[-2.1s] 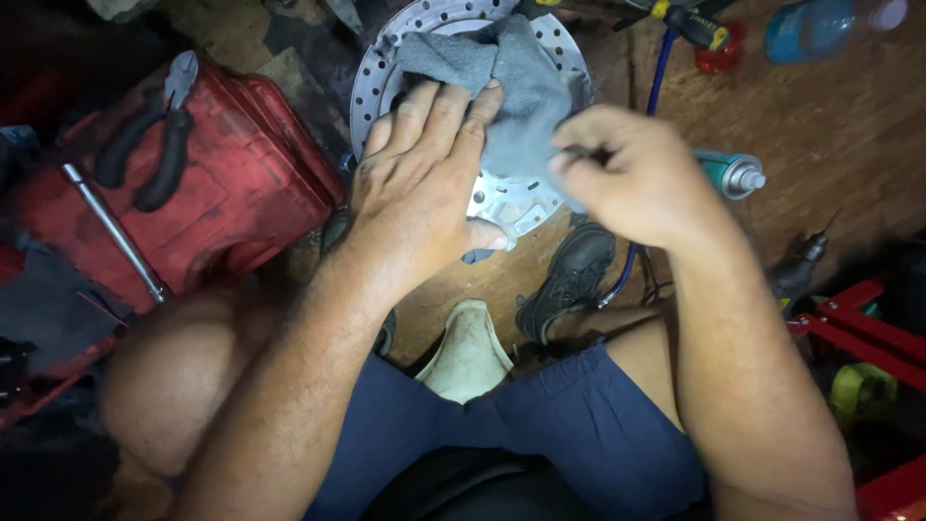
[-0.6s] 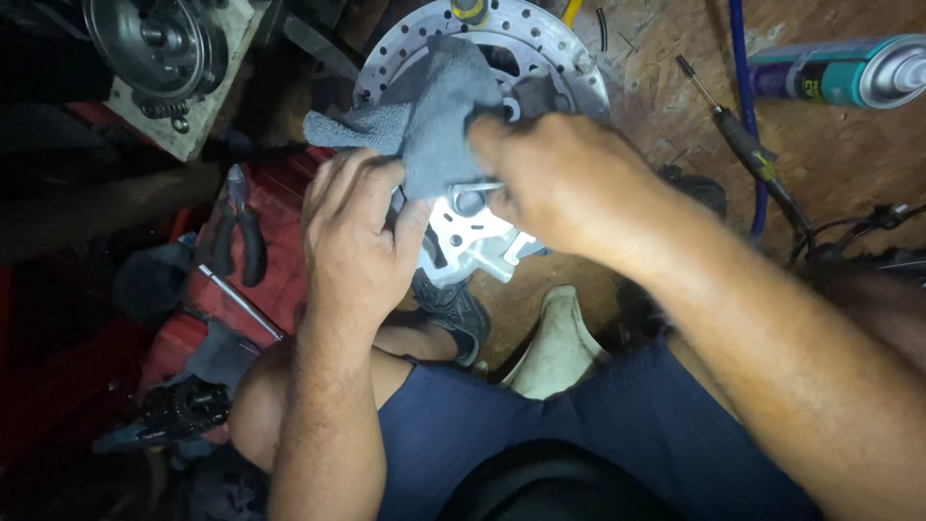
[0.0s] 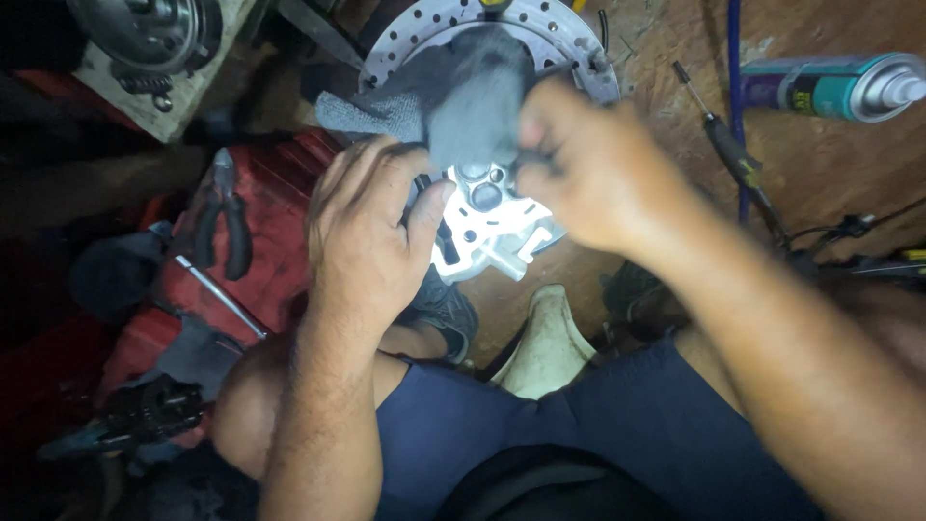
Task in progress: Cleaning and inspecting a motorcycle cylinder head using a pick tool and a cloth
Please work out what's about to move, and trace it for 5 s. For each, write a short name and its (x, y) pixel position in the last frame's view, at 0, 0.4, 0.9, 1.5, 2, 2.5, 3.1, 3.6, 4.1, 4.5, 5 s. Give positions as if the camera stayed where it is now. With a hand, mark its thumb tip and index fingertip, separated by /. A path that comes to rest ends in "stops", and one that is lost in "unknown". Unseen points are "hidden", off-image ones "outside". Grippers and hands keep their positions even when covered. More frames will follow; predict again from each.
aluminium cylinder head: (470, 195) (453, 207) (464, 204) (484, 224) (474, 182) (501, 155) (491, 153) (493, 152) (496, 158) (497, 158) (504, 169)
grey cloth: (456, 101) (465, 109) (490, 115) (557, 78) (574, 59) (669, 61) (623, 99) (623, 99) (623, 99) (618, 137) (615, 150)
thin metal valve stem (pick tool): (530, 156) (501, 181) (548, 183) (622, 137) (645, 142) (755, 166) (551, 250) (562, 224) (570, 239) (615, 195) (595, 217)
left hand: (447, 183)/(427, 167) (435, 186)/(425, 164) (452, 201)/(417, 124) (454, 266)/(406, 196) (491, 265)/(436, 198) (502, 251)/(477, 201) (502, 243)/(464, 199) (503, 244)/(456, 195) (504, 248)/(460, 190) (504, 248)/(455, 184) (502, 246)/(454, 181)
right hand: (528, 180)/(531, 149) (507, 200)/(502, 171) (536, 198)/(533, 181) (602, 147)/(595, 163) (617, 151)/(624, 168) (703, 150)/(724, 135) (557, 220)/(562, 229) (570, 225)/(563, 208) stops

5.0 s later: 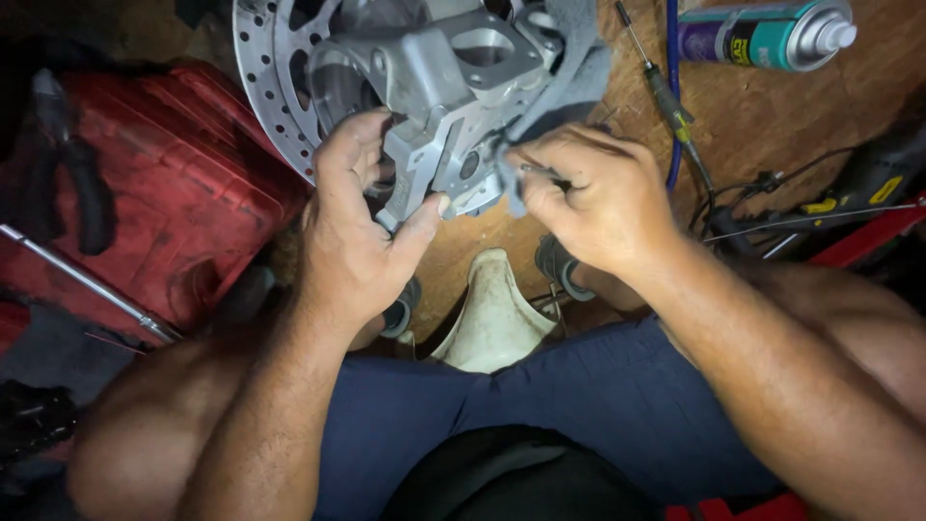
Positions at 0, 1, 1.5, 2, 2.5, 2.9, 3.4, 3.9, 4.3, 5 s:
aluminium cylinder head: (438, 109) (425, 110) (396, 102) (404, 118) (413, 115) (415, 116) (426, 118) (430, 120) (435, 121) (427, 124)
grey cloth: (564, 94) (565, 88) (553, 118) (558, 98) stops
thin metal valve stem (pick tool): (544, 172) (503, 183) (544, 186) hidden hidden hidden (519, 184) (520, 162) (513, 169) (516, 151)
right hand: (518, 179)/(510, 169) (523, 179)/(491, 154) (532, 183)/(515, 163) (524, 187)/(490, 151) (525, 181)/(487, 154) (521, 182)/(495, 157) (507, 186)/(495, 159) (500, 187)/(491, 165) (498, 185)/(507, 190) (509, 153)/(535, 156)

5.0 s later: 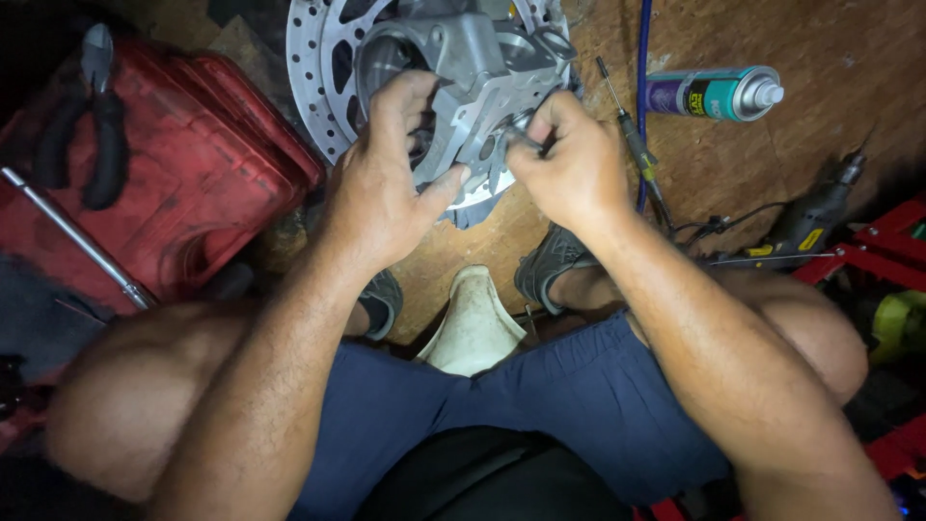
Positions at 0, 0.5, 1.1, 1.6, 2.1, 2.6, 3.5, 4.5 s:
aluminium cylinder head: (466, 94) (453, 90) (482, 93) (516, 187) (580, 316) (559, 248) (555, 239) (597, 233)
thin metal valve stem (pick tool): (527, 142) (524, 193) (562, 120) (691, 125) hidden hidden (826, 194) (865, 224)
left hand: (462, 178)/(428, 81) (461, 180)/(432, 84) (498, 131)/(390, 27) (469, 213)/(399, 104) (499, 402)/(433, 225) (471, 272)/(454, 183) (438, 280)/(402, 119) (467, 401)/(386, 124)
right hand: (520, 144)/(544, 146) (526, 182)/(513, 168) (560, 148)/(554, 92) (664, 137)/(661, 109) (708, 250)/(740, 227) (674, 224)/(699, 156) (695, 197)/(715, 226) (718, 222)/(755, 209)

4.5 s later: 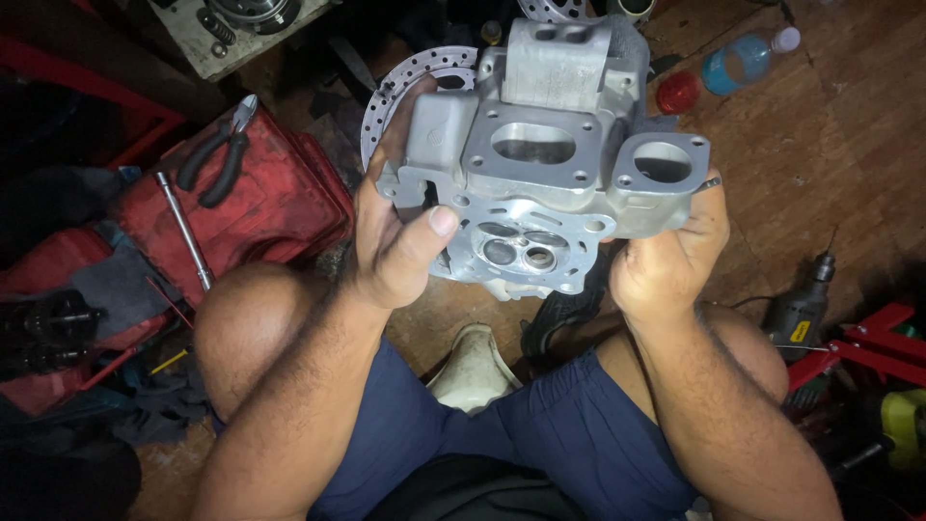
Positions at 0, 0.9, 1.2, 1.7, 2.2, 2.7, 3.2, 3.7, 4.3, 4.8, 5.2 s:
aluminium cylinder head: (535, 166) (531, 161) (527, 165) (504, 182) (491, 195) (494, 187) (509, 187) (515, 187) (513, 192) (511, 195) (503, 197)
thin metal valve stem (pick tool): (709, 184) hidden hidden hidden (628, 150) (643, 166) (674, 186) (682, 197) (678, 198) (672, 196) (661, 182)
left hand: (446, 213)/(423, 86) (480, 247)/(398, 125) (485, 251)/(396, 132) (467, 227)/(392, 114) (428, 167)/(437, 125) (429, 171)/(419, 103) (439, 184)/(431, 99) (442, 191)/(436, 99) (439, 186)/(451, 113) (438, 182)/(457, 126) (435, 175)/(444, 123)
right hand: (626, 192)/(644, 179) (591, 175)/(612, 189) (591, 176)/(620, 188) (552, 182)/(575, 176) (565, 182)/(579, 178) (583, 172)/(596, 194) (615, 183)/(627, 211) (623, 191)/(634, 209) (624, 193)/(633, 205) (619, 192)/(626, 202) (609, 190)/(617, 193)

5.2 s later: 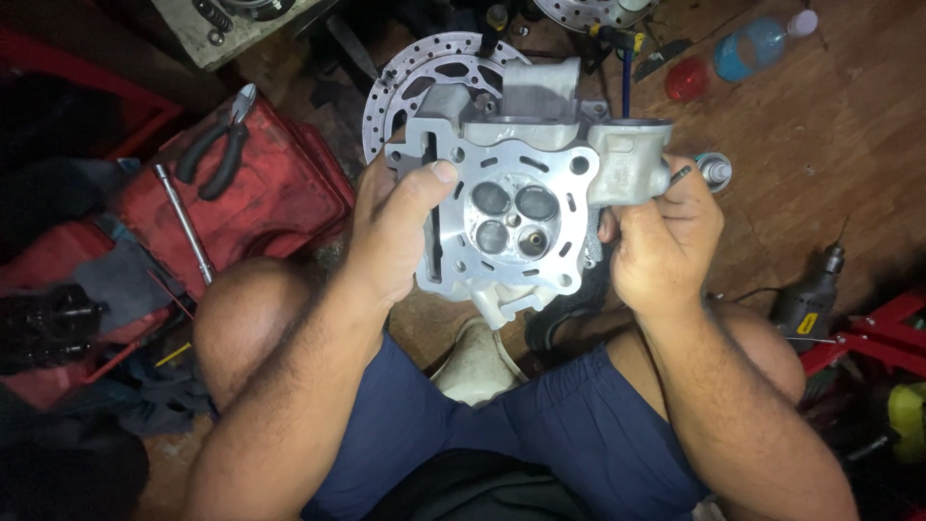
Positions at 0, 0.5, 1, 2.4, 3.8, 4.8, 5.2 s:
aluminium cylinder head: (514, 191) (508, 190) (512, 190) (504, 192) (510, 174) (531, 167) (541, 178)
thin metal valve stem (pick tool): (679, 175) (672, 167) (674, 166) (662, 173) (668, 154) hidden hidden
left hand: (444, 168)/(453, 114) (442, 168)/(446, 114) (445, 171)/(445, 112) (439, 159)/(455, 119) (455, 193)/(400, 102) (494, 266)/(398, 154) (484, 289)/(409, 184)
right hand: (623, 183)/(631, 187) (613, 179)/(624, 186) (611, 172)/(623, 183) (616, 193)/(623, 190) (604, 161)/(613, 166) (598, 166)/(612, 184) (674, 152)/(646, 151)

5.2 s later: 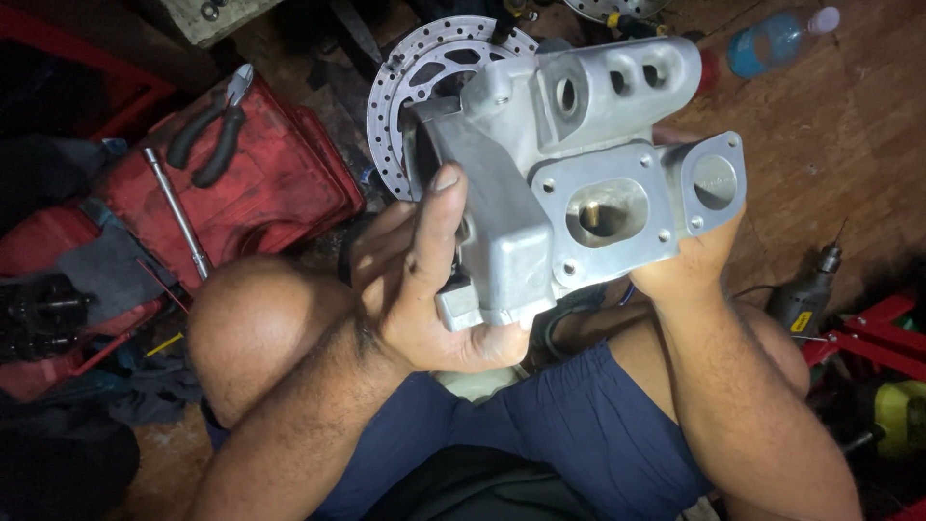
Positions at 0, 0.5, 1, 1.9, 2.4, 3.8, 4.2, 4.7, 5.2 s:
aluminium cylinder head: (567, 177) (559, 159) (528, 180) (505, 174) (416, 154) (443, 157) (439, 168) (459, 179) (500, 199)
thin metal valve stem (pick tool): hidden hidden (694, 156) (597, 131) (562, 122) (510, 236) (488, 205) (515, 171) (548, 181)
left hand: (508, 294)/(436, 184) (513, 270)/(415, 139) (465, 203)/(408, 97) (444, 137)/(434, 113) (348, 139)/(304, 94) (399, 198)/(318, 100) (364, 151)/(356, 85) (373, 133)/(402, 111) (390, 132)/(446, 117)
right hand: (701, 152)/(672, 149) (630, 168)/(629, 169) (623, 166)/(629, 157) (588, 140)/(589, 158) (549, 143)/(543, 136) (523, 298)/(519, 248) (493, 298)/(526, 192) (525, 309)/(540, 151) (533, 336)/(579, 170)

